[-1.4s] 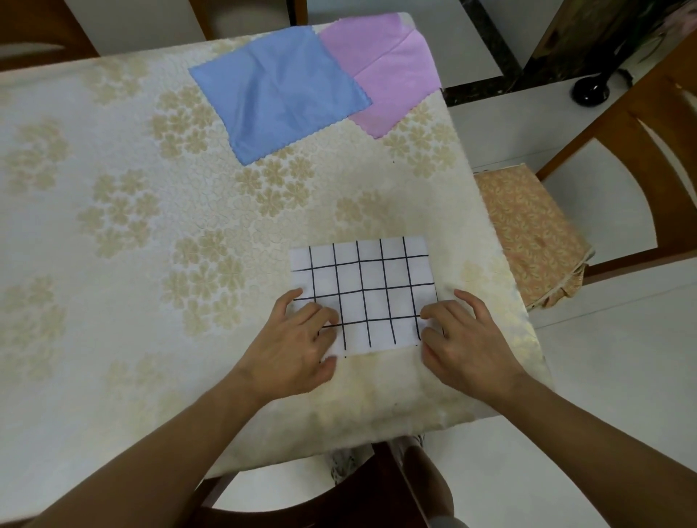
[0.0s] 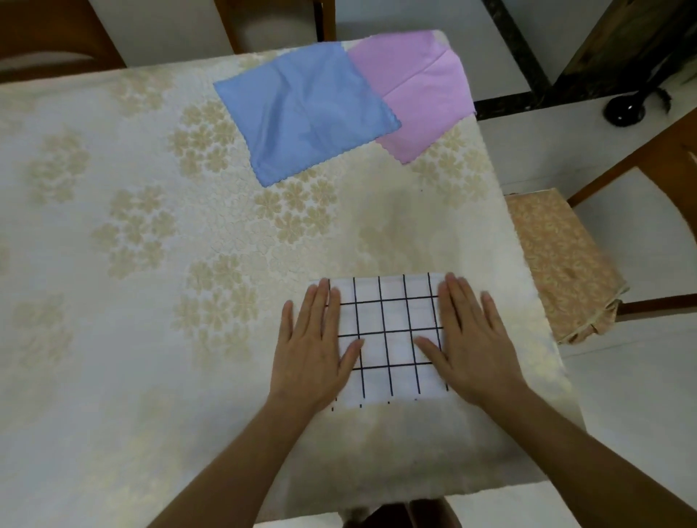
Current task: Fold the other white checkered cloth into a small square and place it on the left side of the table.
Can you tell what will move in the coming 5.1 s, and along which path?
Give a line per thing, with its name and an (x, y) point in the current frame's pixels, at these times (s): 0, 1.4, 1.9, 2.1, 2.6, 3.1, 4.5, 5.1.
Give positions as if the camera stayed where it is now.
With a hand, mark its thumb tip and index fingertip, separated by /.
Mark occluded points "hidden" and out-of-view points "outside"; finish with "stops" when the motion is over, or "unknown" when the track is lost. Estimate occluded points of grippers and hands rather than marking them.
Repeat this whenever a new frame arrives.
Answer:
white checkered cloth: (384, 337) (391, 347) (389, 342) (386, 335) (411, 247) (430, 303) (421, 394) (416, 384)
left hand: (357, 338)/(333, 291) (451, 315)/(457, 309) (442, 294)/(448, 289) (421, 281)/(426, 273) (376, 185)/(378, 174) (368, 333)/(378, 319) (385, 354)/(385, 346) (375, 336)/(374, 324)
right hand: (420, 335)/(448, 285) (471, 362)/(484, 356) (459, 346)/(468, 344) (455, 331)/(461, 329) (483, 203)/(485, 201) (476, 355)/(478, 351) (482, 384)/(487, 377) (471, 356)/(471, 333)

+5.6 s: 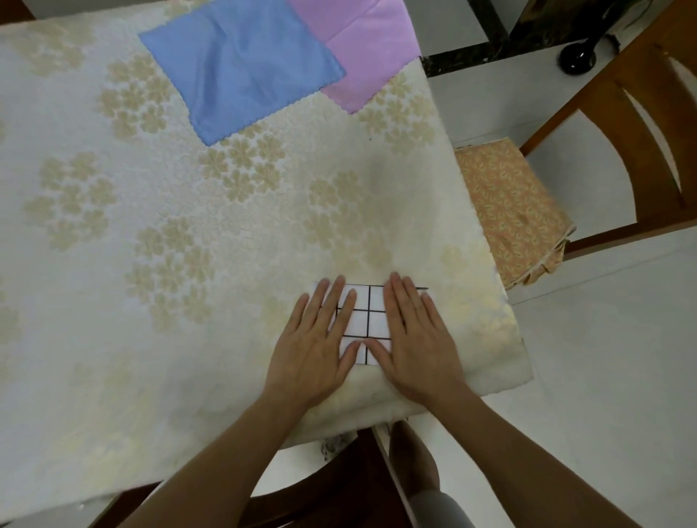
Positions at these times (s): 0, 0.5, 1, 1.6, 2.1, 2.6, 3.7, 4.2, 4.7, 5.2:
white checkered cloth: (368, 324) (368, 325) (370, 329) (372, 334) (360, 367) (324, 388) outside outside outside hidden
left hand: (356, 339)/(345, 291) (355, 332)/(337, 284) (319, 330)/(305, 319) (318, 319)/(316, 327) (310, 355)/(316, 368) (250, 383)/(242, 422) outside outside unknown
right hand: (369, 336)/(392, 287) (384, 333)/(413, 285) (439, 328)/(445, 312) (417, 316)/(424, 326) (406, 356)/(406, 356) (380, 363)/(386, 358) outside outside outside unknown

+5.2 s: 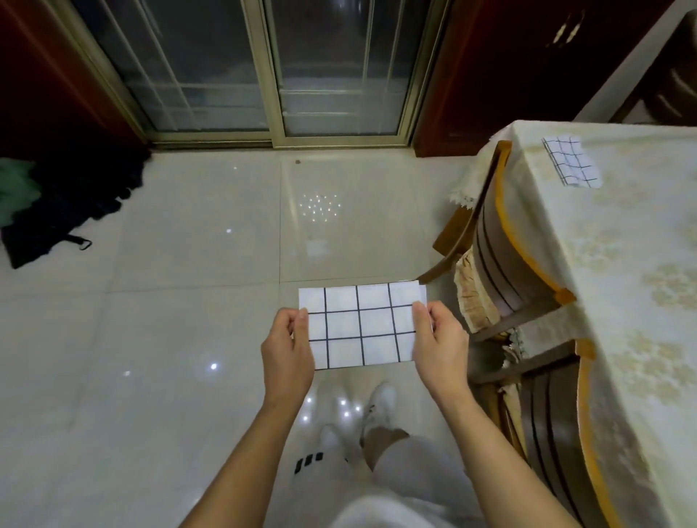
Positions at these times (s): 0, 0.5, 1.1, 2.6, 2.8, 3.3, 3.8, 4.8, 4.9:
white checkered cloth: (360, 324) (356, 222) (392, 143) (502, 84) (540, 92) (579, 122) (577, 149) (568, 161) (572, 157)
left hand: (302, 312)/(308, 331) (307, 208)/(312, 226) (353, 120)/(355, 135) (488, 55)/(482, 66) (528, 64)/(521, 71) (572, 94)/(563, 100) (575, 123)/(573, 121) (576, 133)/(572, 129) (586, 128)/(581, 124)
right hand: (419, 306)/(414, 327) (403, 202)/(400, 222) (434, 133)/(436, 150) (537, 91)/(523, 99) (578, 101)/(562, 109) (617, 133)/(611, 138) (610, 163)/(603, 167) (596, 182)/(594, 187) (604, 179)/(603, 187)

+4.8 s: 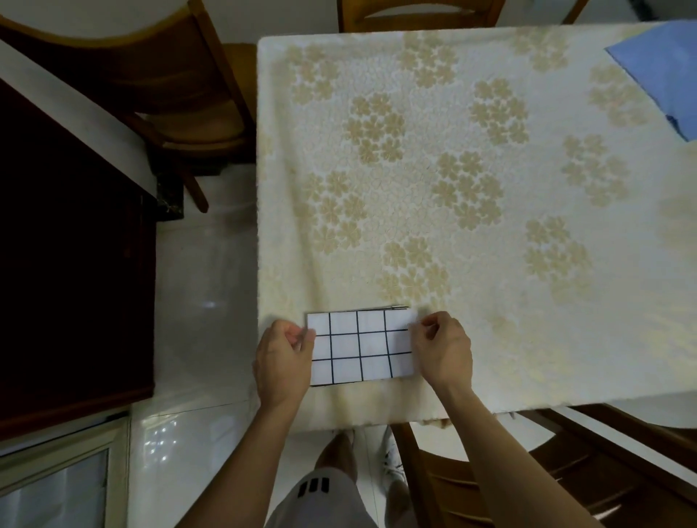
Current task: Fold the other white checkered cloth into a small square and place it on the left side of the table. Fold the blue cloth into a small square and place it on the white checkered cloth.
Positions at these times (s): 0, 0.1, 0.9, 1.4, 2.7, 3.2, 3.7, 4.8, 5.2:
white checkered cloth: (360, 346) (361, 346) (381, 347) (381, 347) (381, 347) (381, 347) hidden hidden hidden
left hand: (311, 332)/(302, 339) (311, 324)/(300, 329) (520, 289)/(498, 190) (614, 412)/(602, 273) unknown
right hand: (419, 326)/(423, 326) (425, 322)/(429, 318) (626, 295)/(667, 200) outside unknown

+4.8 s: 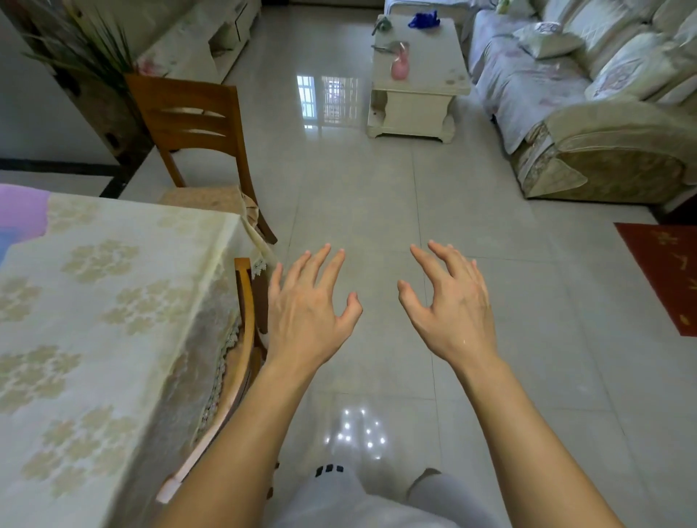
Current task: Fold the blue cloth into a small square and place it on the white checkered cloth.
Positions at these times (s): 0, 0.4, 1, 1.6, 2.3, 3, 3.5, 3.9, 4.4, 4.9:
left hand: (349, 293)/(334, 252) (350, 227)/(336, 196) (384, 125)/(367, 108) (356, 86)/(341, 78) (304, 41)/(292, 34) (292, 10)/(278, 4) (262, 3)/(246, 0) (218, 5)/(201, 4) (165, 9)/(147, 11) (121, 11)/(103, 14)
right hand: (406, 283)/(416, 251) (395, 219)/(402, 199) (405, 121)/(404, 110) (371, 92)/(372, 82) (315, 39)/(317, 36) (303, 5)/(300, 1) (271, 0)/outside (223, 0)/outside (168, 6)/(159, 9) (121, 5)/(111, 11)

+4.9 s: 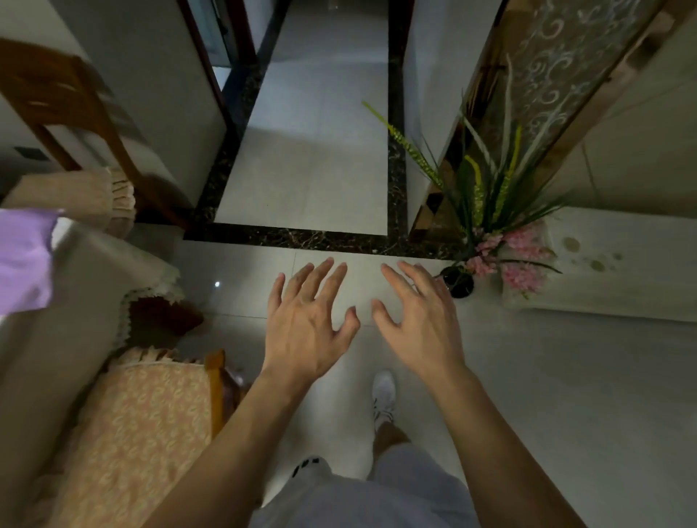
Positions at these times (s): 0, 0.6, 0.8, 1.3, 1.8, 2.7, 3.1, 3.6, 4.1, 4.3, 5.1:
left hand: (352, 309)/(337, 269) (353, 160)/(330, 139) (319, 151)/(295, 136) (190, 123)/(164, 113) (73, 114)/(44, 110) outside outside outside outside outside outside
right hand: (378, 300)/(388, 268) (365, 154)/(362, 136) (330, 147)/(326, 129) (203, 115)/(199, 106) (87, 102)/(81, 98) outside outside outside outside outside outside

